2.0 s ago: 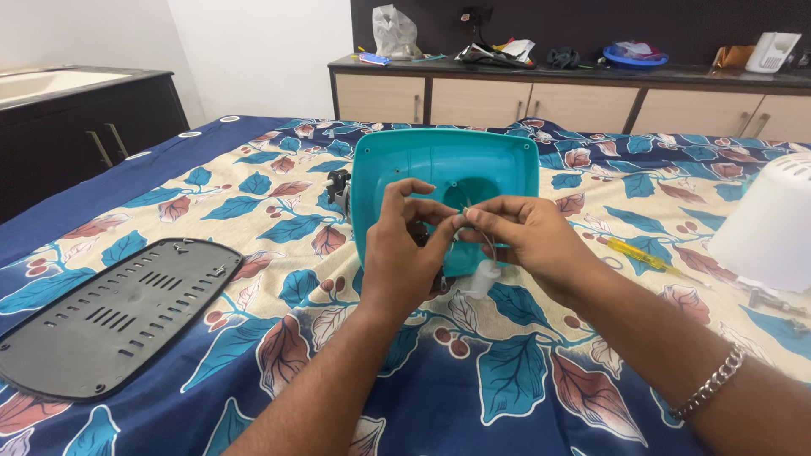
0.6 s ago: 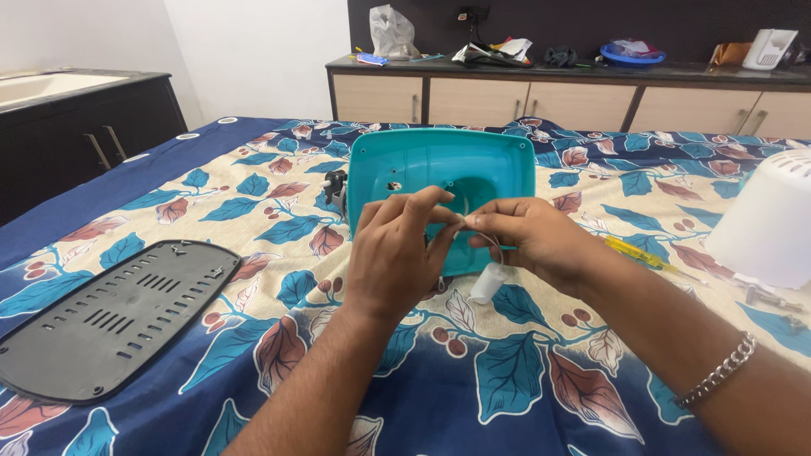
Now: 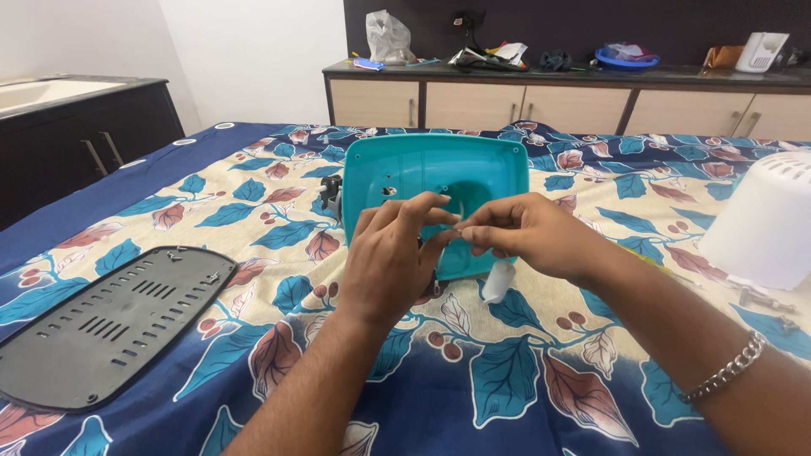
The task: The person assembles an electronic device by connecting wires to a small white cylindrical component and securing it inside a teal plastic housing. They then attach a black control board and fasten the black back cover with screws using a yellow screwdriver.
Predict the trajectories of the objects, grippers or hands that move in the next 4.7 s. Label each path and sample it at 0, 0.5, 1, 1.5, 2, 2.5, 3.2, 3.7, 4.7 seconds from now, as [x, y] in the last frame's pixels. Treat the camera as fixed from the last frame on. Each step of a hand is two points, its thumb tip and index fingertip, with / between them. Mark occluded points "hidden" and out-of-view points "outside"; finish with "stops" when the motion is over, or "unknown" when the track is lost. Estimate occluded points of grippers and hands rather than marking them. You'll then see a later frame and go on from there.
black control board with buttons: [431, 284] [423, 265] [416, 247] [428, 277] [432, 284] [431, 282] [431, 280] [433, 283] hidden
left hand: [451, 232]/[438, 201] [446, 231]/[433, 202] [456, 243]/[430, 199] [443, 233]/[446, 210] [441, 238]/[444, 235] [441, 236]/[442, 232] [444, 233]/[447, 231] [443, 225]/[445, 212] [455, 234]/[450, 232]

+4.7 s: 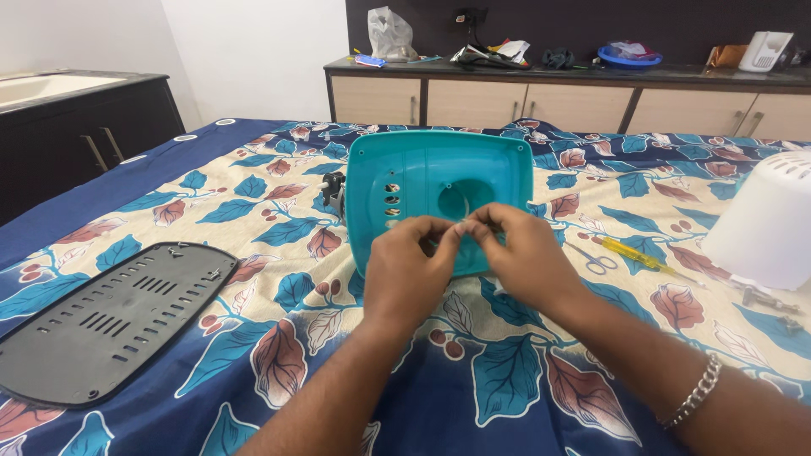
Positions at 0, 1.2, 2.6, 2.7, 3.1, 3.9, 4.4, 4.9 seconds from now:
left hand: [458, 230]/[453, 229] [437, 221]/[436, 219] [446, 224]/[447, 220] [448, 226]/[447, 217] [446, 231]/[447, 227] [471, 247]/[449, 212] [451, 238]/[438, 234] [456, 284]/[418, 204]
right hand: [468, 226]/[471, 226] [463, 233]/[465, 232] [462, 235]/[459, 234] [465, 234]/[459, 240] [466, 236]/[463, 240] [477, 217]/[476, 218] [475, 231]/[470, 225] [489, 260]/[502, 211]

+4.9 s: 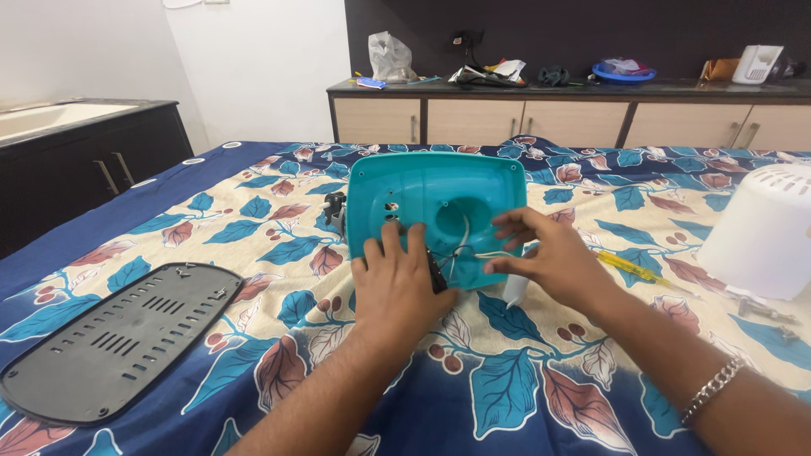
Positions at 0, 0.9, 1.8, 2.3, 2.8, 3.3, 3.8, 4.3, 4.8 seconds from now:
white cylindrical capacitor with wires: [514, 289] [507, 283] [476, 225] [486, 210] [500, 226] [497, 220] [444, 223] [406, 209] [447, 207]
teal plastic housing: [437, 220] [437, 220] [437, 220] [437, 220] [437, 220] [437, 220] [437, 220] [431, 223] [457, 221]
black control board with buttons: [435, 272] [410, 257] [421, 285] stops
left hand: [454, 296]/[416, 219] [407, 272]/[415, 231] [427, 243]/[417, 188] [409, 226]/[395, 181] [415, 235]/[408, 205] [498, 259]/[478, 200] [458, 225]/[436, 198] [421, 212]/[402, 196] [460, 214]/[441, 185]
right hand: [485, 273]/[497, 224] [503, 294]/[499, 267] [473, 244]/[463, 205] [496, 206]/[486, 202] [500, 229]/[496, 222] [491, 223]/[494, 224] [469, 245]/[459, 227] [479, 233]/[486, 226] [531, 209]/[543, 228]

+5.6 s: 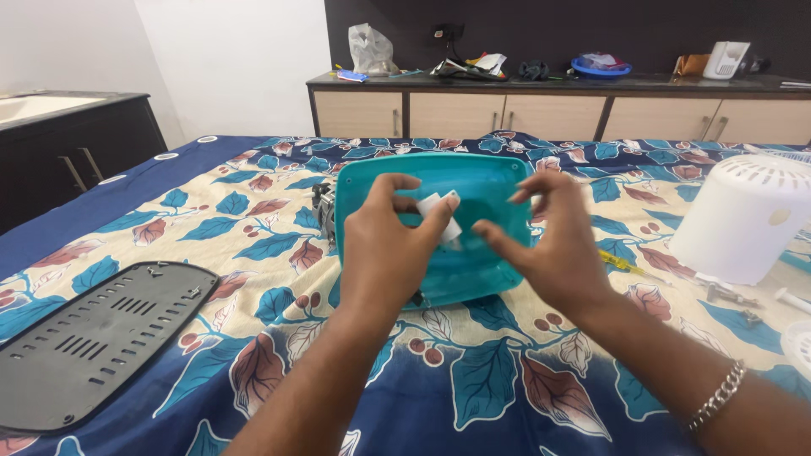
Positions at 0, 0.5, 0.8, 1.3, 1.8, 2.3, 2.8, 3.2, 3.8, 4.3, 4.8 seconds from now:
white cylindrical capacitor with wires: [440, 218] [453, 236] [457, 239] [451, 235] [451, 233] [451, 236] [450, 237] [449, 237] [450, 236] [467, 232] [459, 223]
small metal screw: hidden hidden hidden hidden hidden hidden hidden hidden [190, 219] [442, 224] [444, 216]
left hand: [450, 203]/[413, 188] [456, 252]/[432, 228] [454, 253]/[437, 215] [442, 245]/[433, 223] [355, 223]/[343, 218] [180, 293]/[197, 270] [203, 298]/[211, 274] [205, 299]/[209, 281] [224, 230]/[213, 206] [465, 224]/[461, 213] [452, 220]/[446, 212]
right hand: [483, 235]/[526, 188] [466, 259]/[467, 223] [469, 258]/[473, 232] [459, 257]/[467, 227] [456, 250]/[463, 225] [454, 256]/[465, 231] [454, 256]/[465, 232] [455, 258]/[465, 232] [457, 257]/[464, 231] [465, 241]/[470, 216] [466, 235]/[479, 219]

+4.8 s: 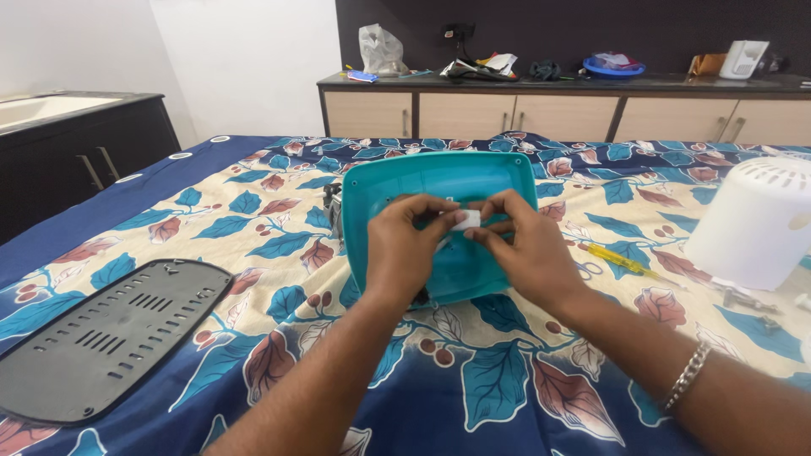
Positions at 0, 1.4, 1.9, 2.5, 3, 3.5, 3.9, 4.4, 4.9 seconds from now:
white cylindrical capacitor with wires: [466, 220] [447, 212] [450, 214] [457, 229] [454, 223] [450, 222] stops
left hand: [460, 217]/[454, 209] [447, 224]/[448, 213] [446, 229]/[447, 216] [454, 239]/[452, 214] [448, 225]/[440, 202] [451, 215]/[441, 197] [437, 208]/[429, 202] stops
right hand: [473, 232]/[486, 217] [458, 222]/[450, 217] [460, 225]/[454, 230] [469, 232]/[460, 241] [485, 210]/[469, 201] [468, 206]/[461, 194] [458, 211]/[456, 199] [455, 207]/[452, 201] [457, 208]/[451, 205]

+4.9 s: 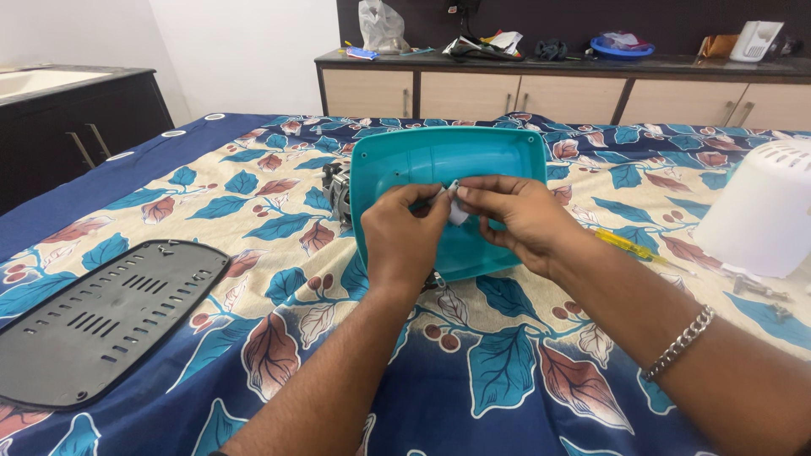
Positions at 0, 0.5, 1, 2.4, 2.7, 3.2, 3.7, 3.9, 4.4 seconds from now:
left hand: [447, 193]/[436, 186] [451, 195]/[440, 179] [457, 220]/[460, 194] [457, 217]/[454, 192] [457, 215]/[455, 191] [456, 233]/[455, 173] [449, 225]/[452, 174] [450, 230]/[453, 185] [447, 227]/[446, 185]

